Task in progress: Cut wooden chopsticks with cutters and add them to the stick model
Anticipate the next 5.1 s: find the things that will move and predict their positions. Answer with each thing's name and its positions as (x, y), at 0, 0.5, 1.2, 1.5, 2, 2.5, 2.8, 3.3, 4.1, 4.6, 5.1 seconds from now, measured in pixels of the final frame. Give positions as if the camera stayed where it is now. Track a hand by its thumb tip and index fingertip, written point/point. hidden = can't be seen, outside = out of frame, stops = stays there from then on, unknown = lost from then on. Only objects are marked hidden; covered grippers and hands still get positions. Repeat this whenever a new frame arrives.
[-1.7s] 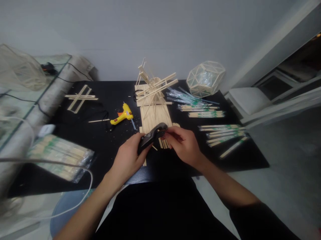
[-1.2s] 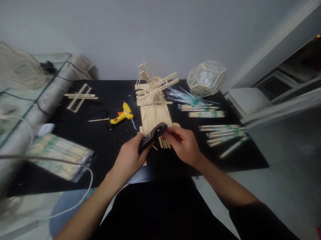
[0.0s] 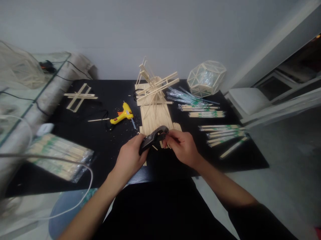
black cutters: (153, 138) (154, 139) (153, 138) (154, 138) (153, 137) (131, 135) (125, 135) (134, 137) (105, 127) (98, 131) (106, 129)
wooden chopstick: (165, 135) (164, 136) (163, 133) (163, 133) (162, 133) (162, 134) (163, 130) (177, 158) (163, 156) (161, 127) (139, 127)
left hand: (146, 145)/(146, 146) (145, 147)/(145, 149) (147, 145)/(148, 145) (146, 146)/(148, 144) (146, 147)/(145, 150) (136, 142)/(133, 147) (125, 143)/(124, 144) (130, 144)/(130, 139) (118, 130)/(121, 129) (116, 132)/(117, 133) (123, 134)/(122, 136)
right hand: (163, 135)/(165, 147) (162, 135)/(165, 147) (160, 137)/(160, 141) (162, 136)/(160, 143) (162, 136)/(160, 142) (163, 136)/(159, 136) (167, 133)/(162, 129) (160, 135)/(155, 135) (165, 131)/(159, 130) (156, 137)/(156, 139) (148, 143)/(151, 144)

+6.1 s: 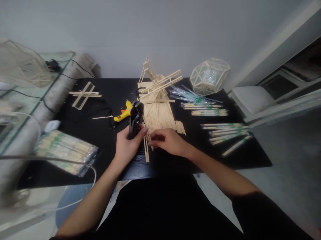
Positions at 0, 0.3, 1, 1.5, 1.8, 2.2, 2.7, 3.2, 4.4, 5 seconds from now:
black cutters: (135, 120) (138, 119) (141, 123) (139, 125) (139, 124) (141, 125) (138, 129) (141, 132) (143, 133) (130, 126)
wooden chopstick: (147, 133) (151, 135) (152, 131) (151, 129) (152, 127) (153, 128) (153, 128) (151, 128) (150, 127) (135, 123)
short wooden stick: (151, 143) (153, 143) hidden hidden hidden (163, 138) hidden hidden hidden hidden
left hand: (146, 129)/(143, 131) (150, 128)/(147, 129) (154, 132)/(150, 132) (152, 133)/(149, 132) (153, 134)/(149, 130) (153, 134)/(149, 130) (145, 134)/(145, 130) (127, 140)/(132, 129) (122, 137)/(128, 136) (119, 134)/(124, 123)
right hand: (146, 144)/(149, 144) (150, 145)/(150, 145) (151, 139)/(150, 140) (150, 139)/(148, 139) (150, 139)/(148, 139) (149, 139)/(150, 140) (149, 137)/(147, 138) (149, 136)/(147, 138) (149, 136)/(149, 139) (150, 142)/(149, 141)

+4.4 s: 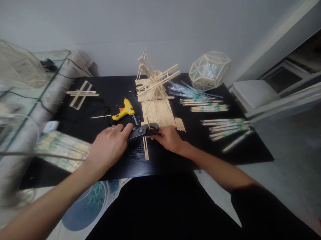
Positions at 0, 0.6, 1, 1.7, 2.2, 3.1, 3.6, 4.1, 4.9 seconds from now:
black cutters: (141, 131) (128, 125) (126, 129) (139, 132) (146, 132) (152, 135) (154, 137) (140, 133) (134, 132)
wooden chopstick: (149, 125) (133, 121) (133, 121) (138, 124) (141, 122) (169, 147) (170, 152) (166, 147) (159, 121)
left hand: (121, 136)/(126, 134) (117, 133)/(122, 122) (126, 134)/(121, 140) (136, 139)/(131, 149) (142, 138)/(137, 146) (148, 140)/(143, 149) (150, 142)/(147, 150) (137, 138)/(131, 151) (132, 139)/(127, 152)
right hand: (148, 134)/(148, 137) (148, 140)/(148, 139) (151, 140)/(149, 133) (148, 133)/(147, 136) (154, 131)/(153, 138) (158, 140)/(157, 135) (162, 146)/(151, 131) (158, 138)/(150, 123) (152, 125)/(151, 118)

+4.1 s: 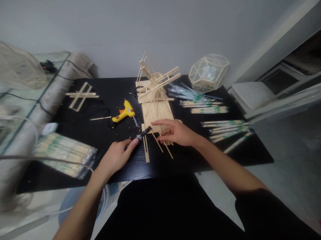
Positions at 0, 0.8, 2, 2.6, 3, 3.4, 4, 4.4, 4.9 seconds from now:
black cutters: (141, 135) (135, 134) (136, 134) (136, 133) (124, 132) (132, 129) stops
wooden chopstick: (168, 149) (160, 123) hidden hidden hidden hidden hidden hidden hidden
short wooden stick: (157, 143) (156, 140) (150, 145) stops
clear plastic chopstick wrapper: hidden hidden hidden (209, 111) (209, 114) (208, 113) (205, 113) (218, 112) (186, 131)
wooden chopstick: hidden hidden hidden hidden hidden hidden hidden (219, 111) (190, 127)
wooden chopstick: hidden hidden hidden hidden hidden hidden hidden (218, 110) (189, 126)
left hand: (138, 140)/(131, 153) (133, 141)/(128, 154) (133, 140)/(128, 153) (133, 140)/(128, 153) (130, 138)/(127, 144) (130, 137)/(127, 138) stops
right hand: (159, 140)/(150, 125) (153, 127)/(152, 120) (188, 133)/(186, 131) (199, 115)/(195, 111) (199, 115)/(196, 115) (198, 115)/(196, 116) (198, 114)/(195, 115) (224, 99)/(228, 95) (191, 123)/(194, 123)

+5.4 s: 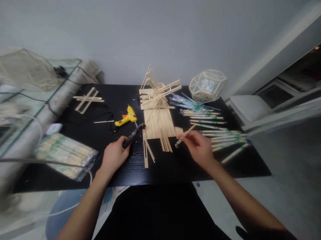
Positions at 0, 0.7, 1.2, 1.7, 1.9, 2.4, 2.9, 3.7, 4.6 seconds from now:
black cutters: (133, 136) (133, 131) (87, 127) (103, 128) (106, 128) (108, 127) (97, 125) (120, 134) (148, 140)
clear plastic chopstick wrapper: (180, 141) (163, 150) (203, 124) (188, 97) hidden hidden hidden hidden hidden
wooden chopstick: (187, 133) (154, 145) (133, 135) (143, 141) (145, 142) (151, 138) (192, 119) (175, 132) (161, 138)
wooden chopstick: (186, 133) (153, 144) (131, 134) (141, 140) (142, 140) (140, 139) (125, 132) (134, 133) (136, 136)
left hand: (129, 143)/(128, 143) (144, 139)/(141, 142) (113, 129)/(107, 134) (123, 133)/(119, 137) (126, 134)/(122, 138) (125, 134)/(122, 138) (114, 132)/(111, 134) (123, 142)/(120, 144) (148, 147)/(147, 145)
right hand: (182, 136)/(182, 137) (162, 152)/(165, 162) (201, 122)/(199, 126) (191, 99)/(192, 95) (180, 112)/(179, 108) (169, 142)/(167, 144) (195, 120)/(198, 119) (173, 135)/(168, 130) (162, 140)/(159, 140)

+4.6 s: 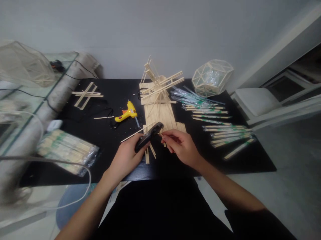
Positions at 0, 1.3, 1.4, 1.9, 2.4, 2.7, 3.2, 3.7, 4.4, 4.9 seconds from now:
black cutters: (148, 136) (155, 139) stops
left hand: (148, 144)/(148, 141) (152, 147)/(150, 148) (152, 147)/(150, 148) (151, 147)/(149, 148) (148, 148)/(147, 150) (145, 149)/(145, 150) (148, 147)/(149, 148) (147, 149)/(147, 151) (148, 148)/(148, 150) (146, 150)/(147, 151)
right hand: (163, 137)/(160, 137) (166, 137)/(165, 144) (165, 137)/(164, 144) (165, 138)/(165, 145) stops

